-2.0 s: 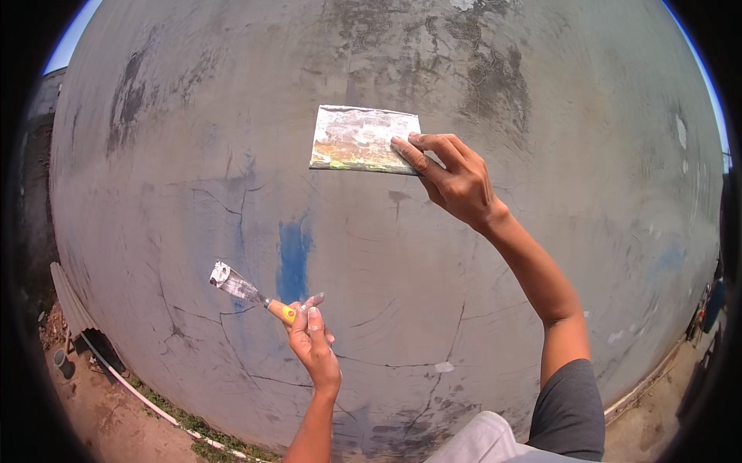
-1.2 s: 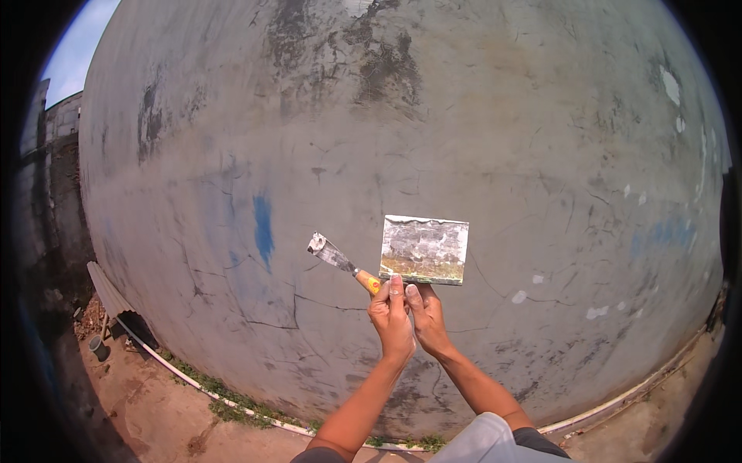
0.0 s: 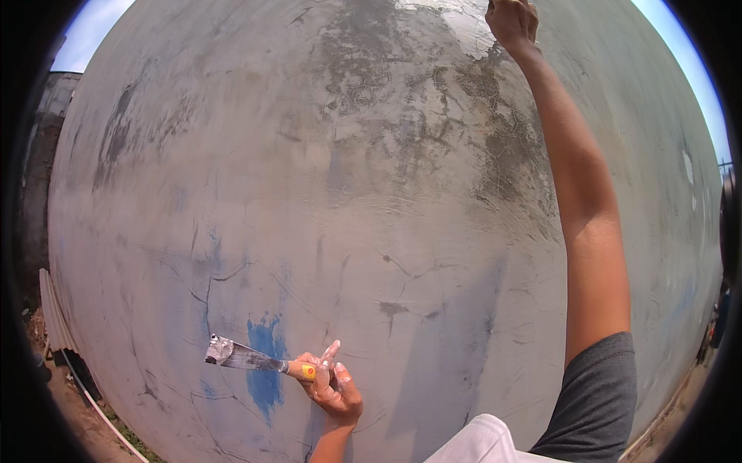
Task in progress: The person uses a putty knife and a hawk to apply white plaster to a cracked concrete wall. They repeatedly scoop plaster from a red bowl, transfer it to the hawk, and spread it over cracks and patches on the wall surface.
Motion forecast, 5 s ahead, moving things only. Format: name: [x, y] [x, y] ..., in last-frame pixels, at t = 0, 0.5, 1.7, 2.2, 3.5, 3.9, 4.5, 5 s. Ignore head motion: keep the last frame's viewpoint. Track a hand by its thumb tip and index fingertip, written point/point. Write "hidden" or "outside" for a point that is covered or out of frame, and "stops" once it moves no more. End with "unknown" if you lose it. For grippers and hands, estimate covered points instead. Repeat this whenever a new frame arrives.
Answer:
putty knife with yellow handle: [264, 362] [268, 372] [279, 358] [268, 369] hidden hidden hidden hidden
rectangular metal plastering plate (hawk): [490, 3] outside [395, 2] [401, 45] hidden hidden hidden hidden
left hand: [341, 371]/[338, 352] [345, 378]/[346, 363] [351, 373]/[352, 354] [336, 393]/[341, 375] unknown
right hand: outside/[490, 2] [473, 2]/outside [412, 16]/[409, 10] [422, 42]/[425, 46] unknown

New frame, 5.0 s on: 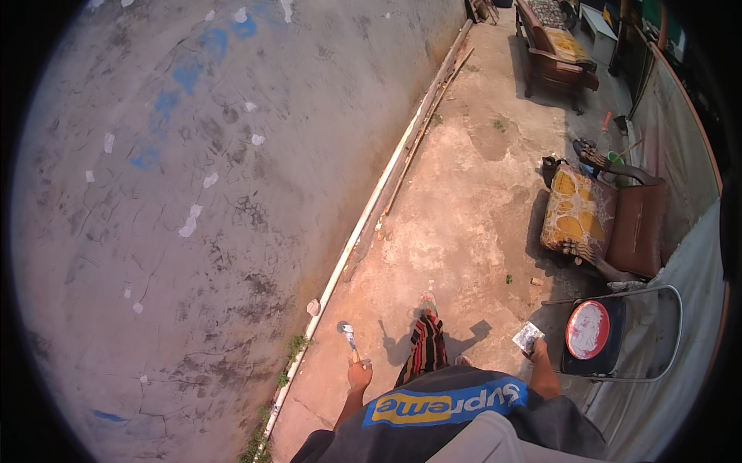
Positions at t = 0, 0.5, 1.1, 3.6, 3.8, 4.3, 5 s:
putty knife with yellow handle: [351, 343] [341, 280] [422, 135] [437, 113] [436, 148] [446, 116] [446, 154]
rectangular metal plastering plate (hawk): [527, 338] [526, 284] [498, 134] [449, 113] [449, 147] [453, 115] [457, 153]
left hand: [368, 365]/[367, 361] [356, 288]/[354, 295] [457, 146]/[443, 145] [446, 111]/[447, 117] [445, 141]/[444, 152] [456, 112]/[454, 124] [453, 146]/[453, 155]
right hand: [534, 339]/[530, 336] [532, 286]/[528, 283] [506, 138]/[503, 139] [580, 7]/[578, 10] [554, 68]/[553, 73] [544, 116]/[543, 119] [549, 147]/[551, 152]

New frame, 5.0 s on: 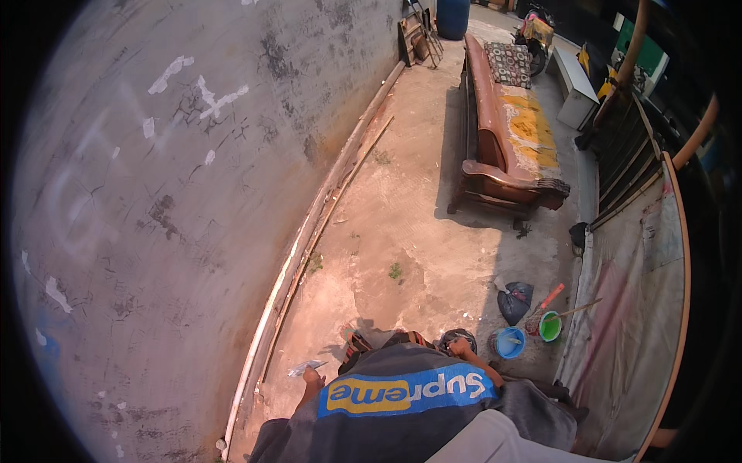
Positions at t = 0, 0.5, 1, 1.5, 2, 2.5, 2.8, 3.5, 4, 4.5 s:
putty knife with yellow handle: [298, 372] [318, 362] [349, 345] [398, 316] [364, 388] [427, 453] outside outside outside outside
rectangular metal plastering plate (hawk): [312, 366] [299, 353] [327, 299] [398, 357] [352, 419] [335, 421] [350, 459] [295, 454] outside [336, 444]
left hand: [306, 361]/[309, 364] [302, 336]/[306, 340] [326, 299]/[330, 305] [375, 366]/[387, 352] [338, 423]/[342, 409] [330, 428]/[335, 420] outside/[351, 455] [287, 457]/[290, 452] outside [330, 447]/[330, 441]
right hand: [446, 343]/[448, 344] [437, 323]/[439, 331] [416, 316]/[416, 323] [411, 353]/[400, 340] [364, 406]/[355, 398] [427, 458]/[416, 452] outside outside outside outside

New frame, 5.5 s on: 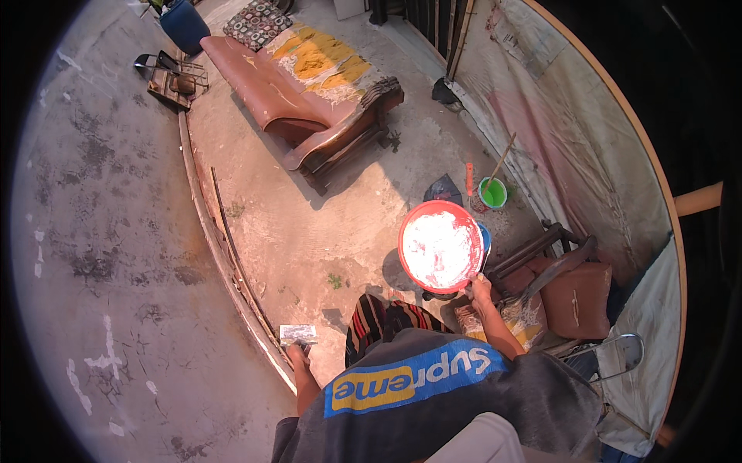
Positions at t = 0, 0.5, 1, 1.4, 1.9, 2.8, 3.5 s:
putty knife with yellow handle: [482, 262] [470, 180] [492, 117] [469, 41] [429, 21] outside outside
rectangular metal plastering plate (hawk): [298, 335] [268, 139] [330, 107] [343, 102] [338, 69] [402, 49] [387, 40]
red bowl of white plaster: [441, 247] [418, 138] [444, 72] [431, 15] [395, 9] outside outside
left hand: [297, 342]/[297, 338] [264, 146]/[264, 143] [327, 111]/[329, 112] [342, 103]/[344, 106] [338, 67]/[335, 70] [400, 48]/[400, 54] [381, 40]/[380, 44]
right hand: [470, 277]/[468, 275] [457, 188]/[455, 191] [474, 115]/[474, 119] [463, 44]/[462, 48] [424, 25]/[424, 29] outside outside

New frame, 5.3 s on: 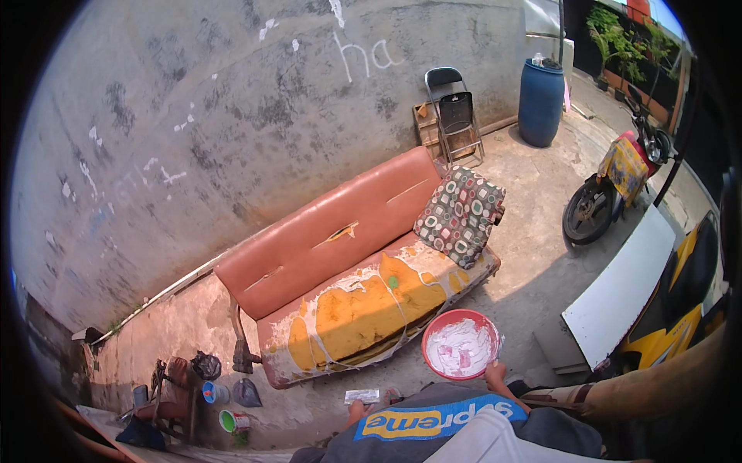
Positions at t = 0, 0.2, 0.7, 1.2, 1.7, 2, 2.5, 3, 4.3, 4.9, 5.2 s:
putty knife with yellow handle: [500, 348] [502, 350] [502, 348] [527, 336] [567, 324] [586, 320] [596, 339] [582, 340] [588, 246] stops
rectangular metal plastering plate (hawk): [362, 396] [364, 404] [361, 401] [370, 355] [422, 268] [422, 293] [471, 264] [462, 256] [560, 219] [564, 220] [568, 218]
red bowl of white plaster: [460, 345] [463, 347] [465, 342] [494, 321] [549, 294] [576, 288] [595, 304] [588, 303] [609, 282] stops
left hand: [359, 398]/[360, 398] [361, 402]/[362, 403] [360, 404]/[359, 404] [368, 356]/[367, 354] [419, 273]/[417, 270] [421, 293]/[419, 291] [466, 267]/[465, 264] [458, 256]/[459, 257] [557, 219]/[553, 220] [560, 222]/[559, 226] [563, 219]/[562, 224]
right hand: [489, 363]/[488, 368] [492, 363]/[492, 367] [493, 362]/[492, 364] [514, 348]/[513, 348] [553, 328]/[550, 330] [576, 320]/[572, 322] [586, 334]/[580, 336] [575, 333]/[573, 337] [593, 250]/[591, 252] stops

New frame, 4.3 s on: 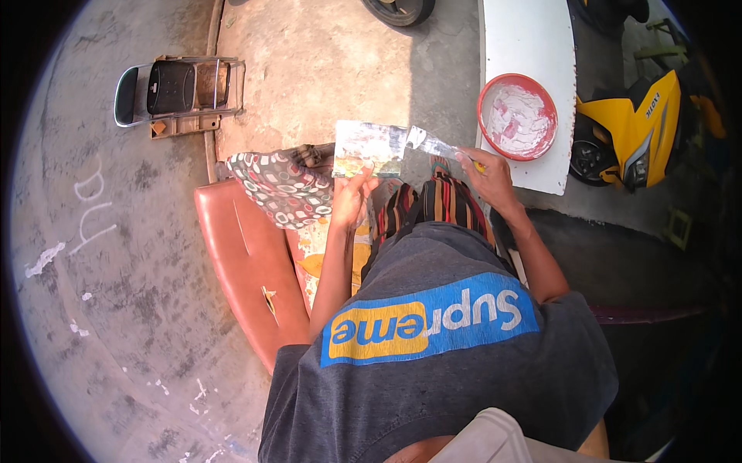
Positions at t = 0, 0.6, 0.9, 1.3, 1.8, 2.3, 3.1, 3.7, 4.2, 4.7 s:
putty knife with yellow handle: [446, 150] [451, 152] [452, 154] [450, 150] [441, 152] [455, 148] [443, 151] [430, 155] [423, 156] [419, 152]
rectangular metal plastering plate (hawk): [370, 149] [377, 154] [378, 155] [377, 154] [371, 156] [379, 158] [372, 162] [360, 165] [372, 169] [379, 166]
left hand: [366, 166]/[363, 159] [373, 170]/[378, 175] [373, 169]/[379, 183] [375, 173]/[382, 175] [371, 175]/[375, 173] [375, 170]/[376, 179] [371, 179]/[360, 188] [359, 180]/[352, 186] [366, 180]/[355, 181] [376, 182]/[359, 184]
right hand: [461, 157]/[459, 149] [467, 159]/[464, 151] [467, 161]/[464, 152] [462, 158]/[462, 150] [455, 160]/[453, 153] [468, 157]/[467, 147] [456, 158]/[454, 150] [444, 160]/[441, 152] [435, 161]/[431, 154] [433, 157]/[432, 150]

